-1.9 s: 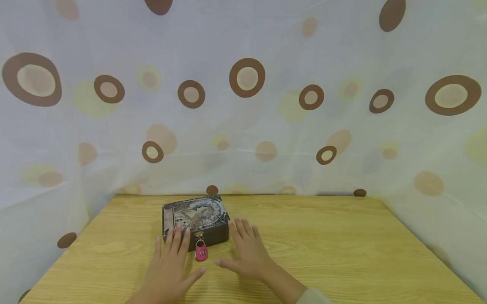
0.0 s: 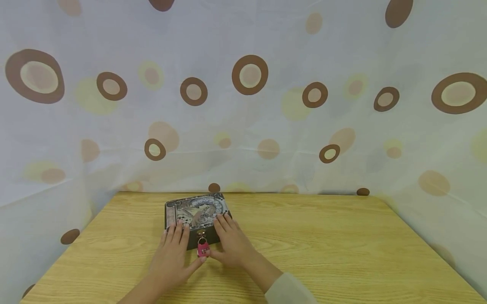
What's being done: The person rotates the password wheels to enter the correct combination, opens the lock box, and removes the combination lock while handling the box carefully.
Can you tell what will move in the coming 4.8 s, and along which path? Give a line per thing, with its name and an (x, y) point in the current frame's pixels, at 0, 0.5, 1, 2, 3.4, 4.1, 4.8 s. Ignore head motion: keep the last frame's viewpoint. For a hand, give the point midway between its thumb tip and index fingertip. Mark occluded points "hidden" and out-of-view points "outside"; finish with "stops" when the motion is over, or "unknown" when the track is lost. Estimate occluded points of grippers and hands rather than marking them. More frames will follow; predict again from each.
black illustrated tin box: (198, 218) (200, 218) (202, 219) (212, 221) (225, 224) (231, 224) (241, 225)
pink combination padlock: (203, 249) (204, 250) (205, 252) (210, 253) (221, 255) (227, 256) (237, 257)
left hand: (205, 238) (206, 239) (208, 240) (216, 242) (228, 244) (235, 245) unknown

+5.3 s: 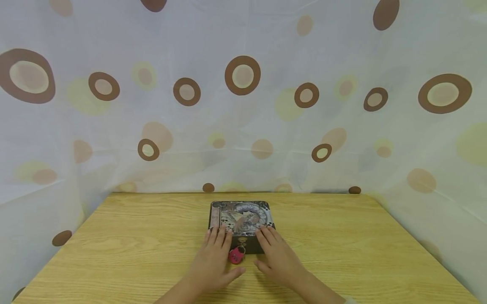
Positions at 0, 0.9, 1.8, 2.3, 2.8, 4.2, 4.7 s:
pink combination padlock: (237, 255) (242, 258) (244, 258) (244, 258) (244, 258) (249, 263) (250, 263)
left hand: (244, 245) (250, 248) (252, 254) (250, 258) stops
right hand: (261, 242) (266, 244) (268, 246) (264, 255) stops

